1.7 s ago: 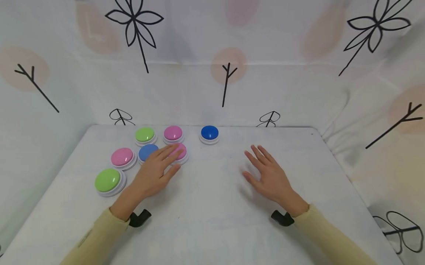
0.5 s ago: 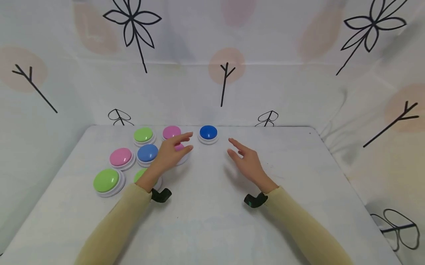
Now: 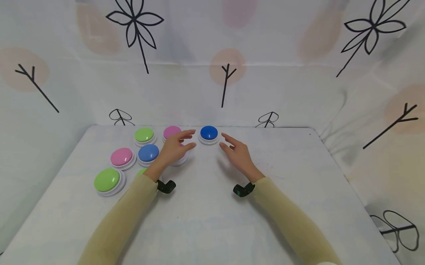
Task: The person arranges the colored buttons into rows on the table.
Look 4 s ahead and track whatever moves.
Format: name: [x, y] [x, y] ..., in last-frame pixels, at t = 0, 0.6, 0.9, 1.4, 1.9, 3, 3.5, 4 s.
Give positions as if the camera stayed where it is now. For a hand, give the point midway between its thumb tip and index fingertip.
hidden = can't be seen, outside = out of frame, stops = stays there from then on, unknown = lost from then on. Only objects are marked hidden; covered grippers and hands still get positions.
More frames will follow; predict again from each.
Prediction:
left hand: [201, 137] [209, 131] [212, 133] [212, 133] [212, 134] [214, 131] [213, 133] [211, 139]
right hand: [227, 138] [222, 134] [219, 135] [219, 134] [219, 134] [221, 132] [221, 134] [220, 141]

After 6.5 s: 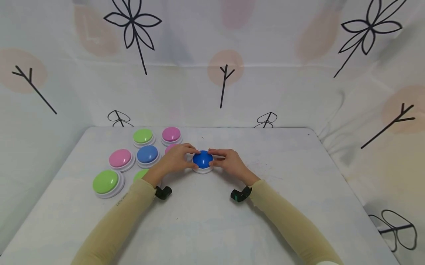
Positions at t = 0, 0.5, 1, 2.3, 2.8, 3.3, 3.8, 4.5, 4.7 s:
left hand: [205, 161] [199, 155] [186, 150] [178, 153] [178, 153] [178, 152] [179, 150] [183, 150] [184, 151]
right hand: [214, 159] [212, 154] [200, 149] [184, 154] [184, 154] [184, 152] [185, 150] [190, 151] [191, 152]

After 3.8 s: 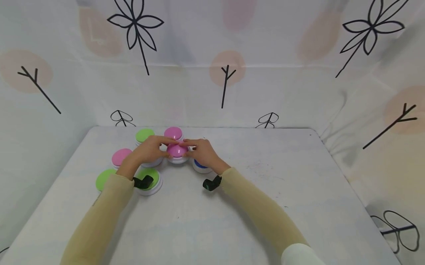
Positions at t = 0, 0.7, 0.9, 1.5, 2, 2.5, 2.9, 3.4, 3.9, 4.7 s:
pink button: [177, 152] [181, 151] [182, 152] [184, 154] [190, 156] [198, 155] [207, 154] [220, 157] [229, 159] [238, 162]
left hand: [180, 150] [184, 150] [186, 151] [187, 153] [194, 154] [201, 154] [210, 153] [224, 156] [233, 158] [244, 161]
right hand: [187, 150] [191, 150] [192, 151] [194, 154] [200, 155] [208, 155] [216, 154] [231, 156] [240, 159] [248, 163]

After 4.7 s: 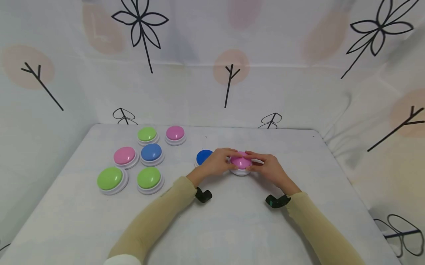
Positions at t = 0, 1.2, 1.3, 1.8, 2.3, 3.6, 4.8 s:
left hand: [246, 162] [245, 161] [245, 161] [242, 161] [235, 156] [198, 160] [151, 173]
right hand: [251, 163] [250, 163] [250, 163] [248, 163] [249, 160] [233, 159] [191, 168]

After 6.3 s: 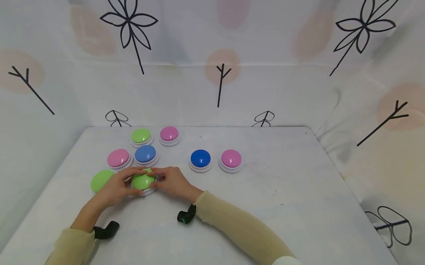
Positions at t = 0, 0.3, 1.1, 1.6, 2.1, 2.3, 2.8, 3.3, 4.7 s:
green button: [143, 182] [143, 182] [143, 182] [144, 182] [147, 180] [149, 179] [155, 176] [165, 174] [206, 176]
left hand: [151, 184] [150, 183] [151, 183] [152, 183] [155, 181] [157, 180] [163, 176] [173, 175] [210, 176]
right hand: [153, 181] [153, 180] [153, 181] [155, 181] [158, 178] [159, 178] [164, 176] [174, 174] [217, 176]

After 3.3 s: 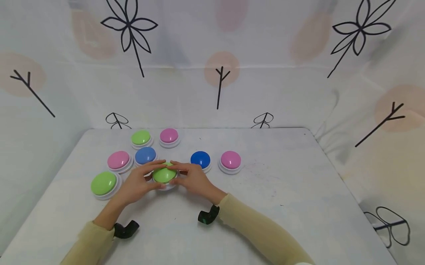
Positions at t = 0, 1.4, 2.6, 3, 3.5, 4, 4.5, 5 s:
green button: [165, 175] [205, 177] [243, 177] [254, 171] [259, 163] stops
left hand: [173, 176] [209, 177] [245, 175] [255, 169] [261, 161] stops
right hand: [174, 175] [216, 177] [255, 178] [265, 172] [270, 165] stops

